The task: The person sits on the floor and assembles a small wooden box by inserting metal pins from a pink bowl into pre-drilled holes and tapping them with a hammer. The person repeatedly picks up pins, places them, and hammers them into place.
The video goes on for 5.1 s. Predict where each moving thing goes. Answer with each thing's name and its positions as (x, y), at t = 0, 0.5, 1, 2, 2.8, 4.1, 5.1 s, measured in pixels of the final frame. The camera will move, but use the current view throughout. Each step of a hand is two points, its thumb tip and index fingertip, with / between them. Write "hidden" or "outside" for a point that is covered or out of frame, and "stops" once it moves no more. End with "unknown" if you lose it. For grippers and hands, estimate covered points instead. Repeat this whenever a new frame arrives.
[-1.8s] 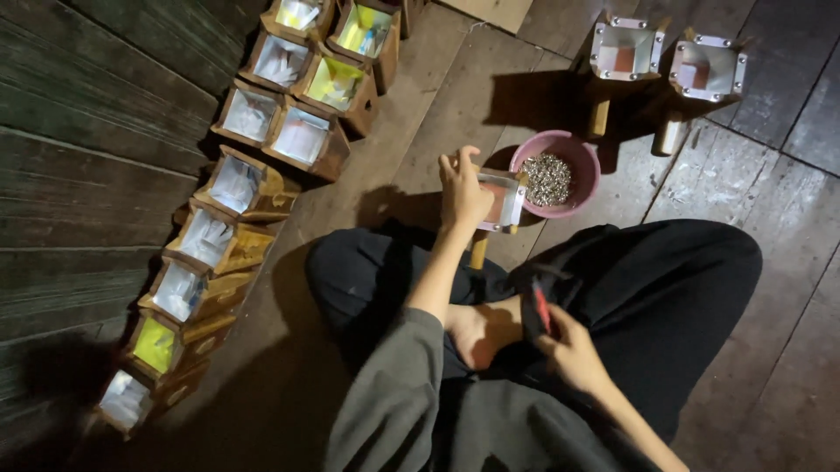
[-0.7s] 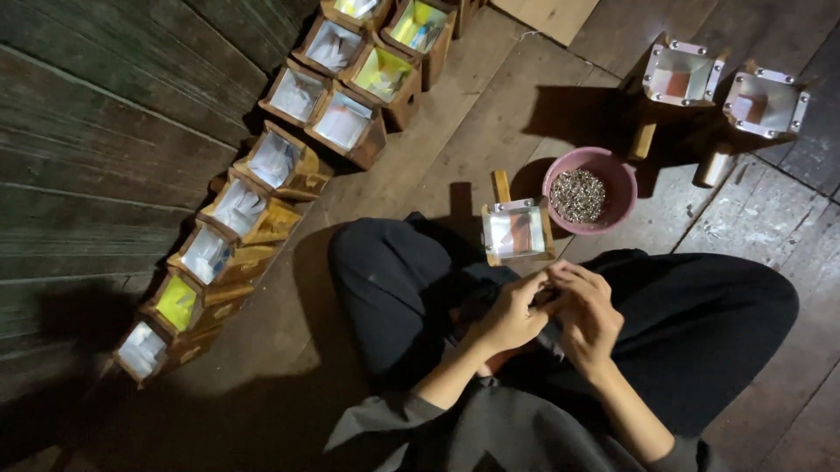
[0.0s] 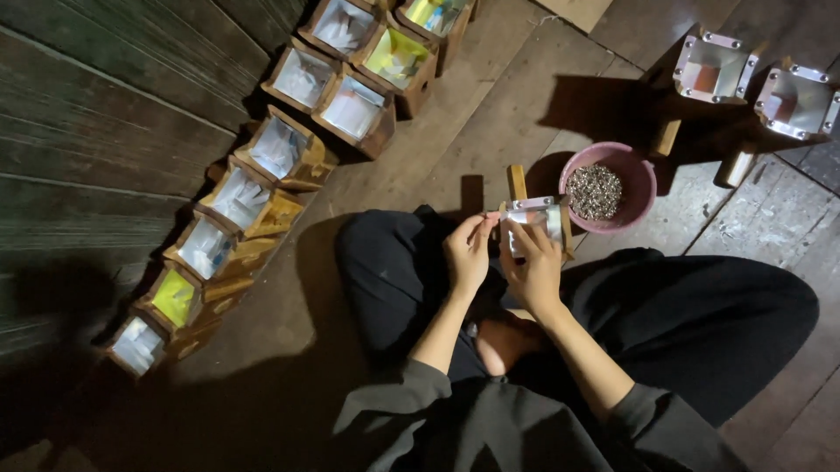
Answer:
claw hammer with red and black handle: hidden hidden hidden (569, 257) (573, 265) (512, 324) (512, 324)
left hand: (492, 215)/(495, 217) (486, 215)/(492, 216) (497, 213)/(496, 211) (497, 215)/(504, 214) (498, 215)/(504, 216) (505, 212)/(505, 222) (508, 242)/(485, 220)
right hand: (505, 244)/(506, 220) (504, 245)/(505, 221) (517, 254)/(519, 232) (565, 301)/(571, 274) (575, 307)/(584, 277) (599, 198)/(604, 196) (501, 219)/(503, 220)

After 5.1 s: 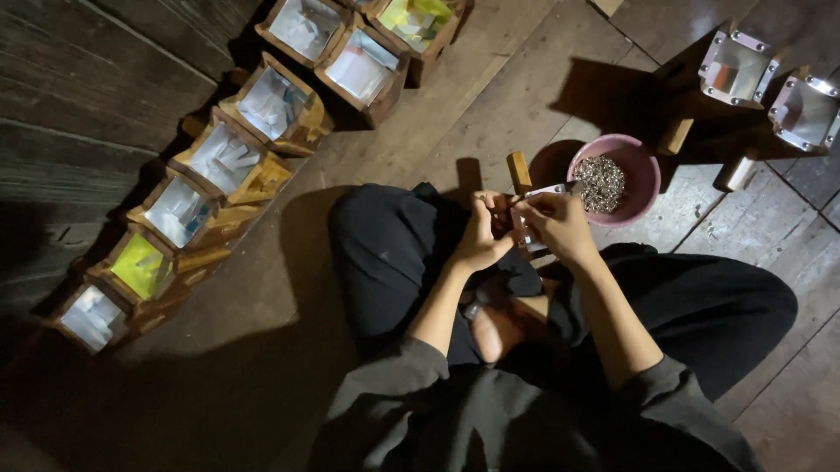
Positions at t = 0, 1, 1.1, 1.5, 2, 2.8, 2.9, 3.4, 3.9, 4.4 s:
claw hammer with red and black handle: (496, 307) (511, 314) (515, 314) (569, 268) (563, 240) (562, 246) (558, 248) (563, 314) (524, 303) (543, 319)
small wooden box with metal-edged window and peg: (541, 218) (549, 219) (551, 219) (549, 216) (546, 218) (550, 220) (550, 218) (548, 223) (553, 214) (559, 219)
left hand: (517, 230)/(496, 206) (510, 218)/(488, 215) (512, 216)/(490, 216) (512, 214)/(489, 215) (512, 215)/(495, 208) (550, 255)/(502, 216) (546, 258)/(506, 209) (532, 253)/(501, 203) (541, 204)/(544, 194) (551, 237)/(551, 227)
right hand: (516, 207)/(516, 208) (521, 357)/(525, 341) (528, 349)/(523, 329) (574, 320)/(585, 288) (565, 277)/(575, 245) (547, 282)/(556, 262) (553, 286)/(563, 255) (563, 349)/(560, 331) (514, 324)/(525, 313) (577, 280)/(589, 259)

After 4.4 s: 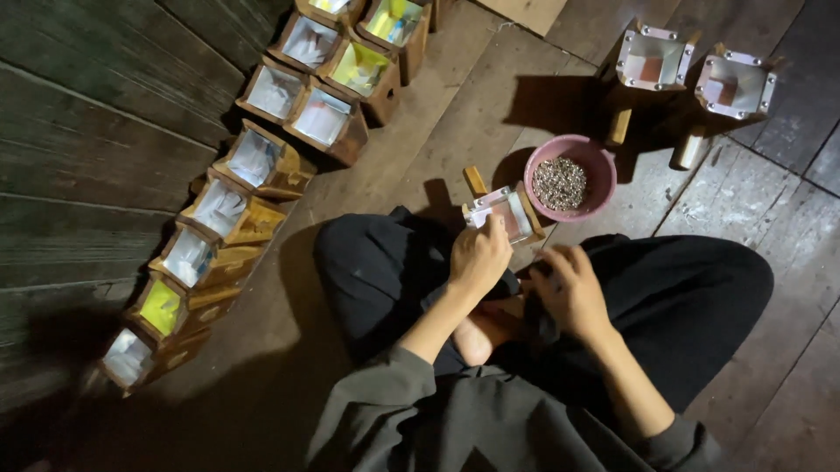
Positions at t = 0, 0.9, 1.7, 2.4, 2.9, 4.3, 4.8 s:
small wooden box with metal-edged window and peg: (501, 218) (497, 219) (500, 219) (501, 219) (501, 210) (501, 206) (500, 200)
left hand: (498, 234)/(495, 226) (474, 244)/(456, 249) (498, 255)/(490, 249) (498, 253)/(489, 251) (523, 254)/(511, 241) (530, 201)/(533, 199) (538, 203)/(538, 199)
right hand: (532, 272)/(537, 250) (510, 223)/(516, 216) (530, 237)/(529, 247) (511, 250)/(545, 243) (532, 231)/(536, 211) (522, 227)/(529, 204) (487, 339)/(504, 311)

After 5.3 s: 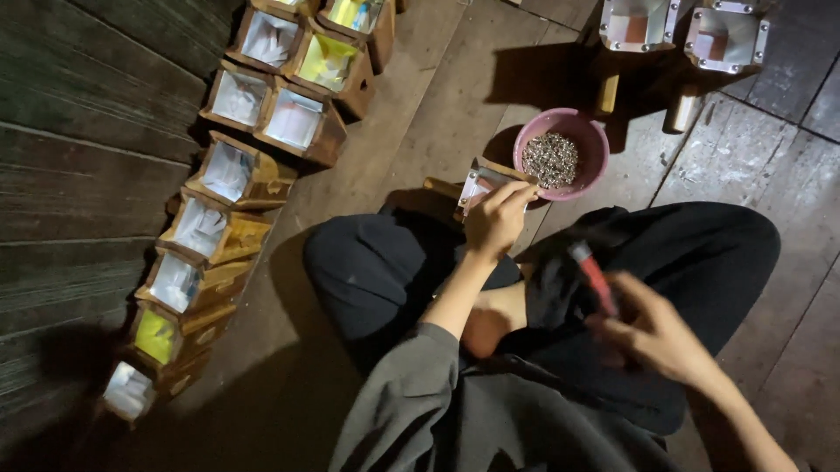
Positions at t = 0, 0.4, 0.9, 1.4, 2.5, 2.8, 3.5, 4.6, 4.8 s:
claw hammer with red and black handle: (595, 278) (583, 227) (597, 226) (499, 311) stops
small wooden box with metal-edged window and peg: (492, 193) (493, 192) (493, 191) (502, 205) (498, 209) (496, 208) stops
left hand: (526, 190)/(536, 187) (526, 194)/(525, 185) (519, 204)/(535, 193) (527, 208)/(523, 159) (520, 207)/(492, 183) (518, 206)/(491, 179) (517, 210)/(491, 182) stops
right hand: (596, 324)/(595, 299) (577, 265)/(581, 233) (588, 262)/(593, 238) (508, 349)/(501, 337) (526, 180)/(530, 181) (630, 136)/(619, 133) (562, 164)/(567, 164) (535, 190)/(534, 189) (536, 194)/(538, 195)

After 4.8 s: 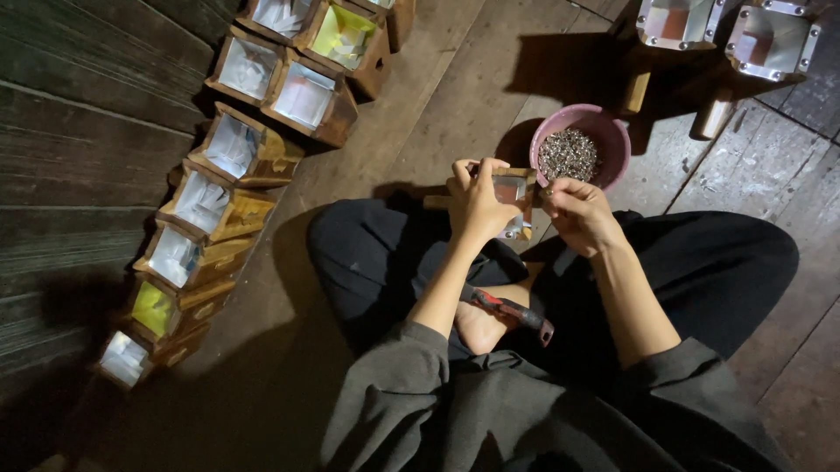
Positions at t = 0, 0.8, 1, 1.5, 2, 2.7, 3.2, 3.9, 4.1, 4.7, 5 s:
claw hammer with red and black handle: (501, 305) (501, 305) (501, 305) (501, 305) (501, 305) (501, 305) (529, 308) (568, 211) (642, 224) (626, 241) (595, 248)
right hand: (550, 192)/(552, 193) (537, 188)/(535, 189) (534, 183)/(535, 185) (535, 182)/(537, 183) (530, 184)/(535, 185) (537, 237)/(540, 239) (535, 347)/(524, 330) (562, 251)/(572, 215) (604, 254)/(620, 218) (595, 255)/(607, 251) (587, 280)/(591, 252)

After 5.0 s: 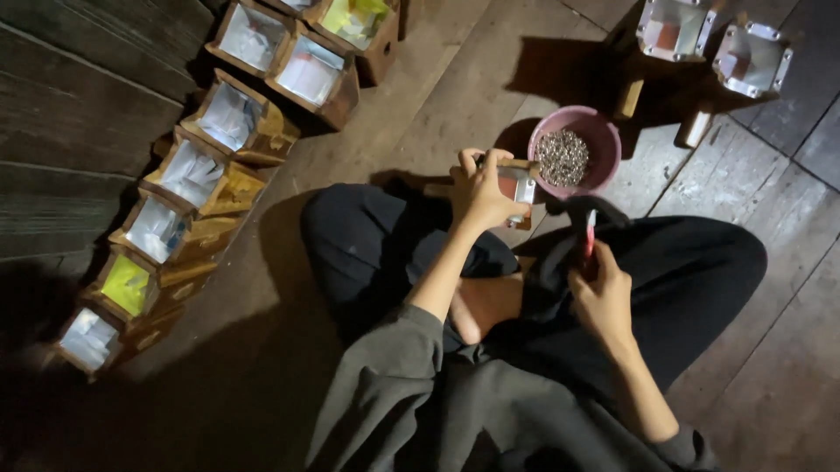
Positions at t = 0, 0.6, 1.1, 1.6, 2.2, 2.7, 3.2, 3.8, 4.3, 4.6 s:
claw hammer with red and black handle: (589, 241) (493, 310) (491, 292) hidden hidden (462, 297) (462, 297) (482, 291) (507, 266) (513, 217)
small wooden box with metal-edged window and peg: (505, 193) (492, 178) (501, 193) stops
left hand: (524, 209)/(507, 162) (538, 178)/(550, 185) (532, 209)/(564, 217) (493, 257)/(505, 243) (452, 192)/(458, 191) (454, 190)/(458, 188) (466, 186)/(468, 181) (466, 181)/(466, 176) (467, 187)/(467, 180) (467, 188)/(467, 183)
right hand: (578, 273)/(583, 246) (503, 341)/(480, 309) (496, 307)/(499, 284) (509, 242)/(511, 225) (471, 216)/(471, 193) (470, 218)/(471, 194) (470, 218)/(472, 196) (520, 321)/(517, 290) (518, 319)/(514, 277) (517, 254)/(524, 225)

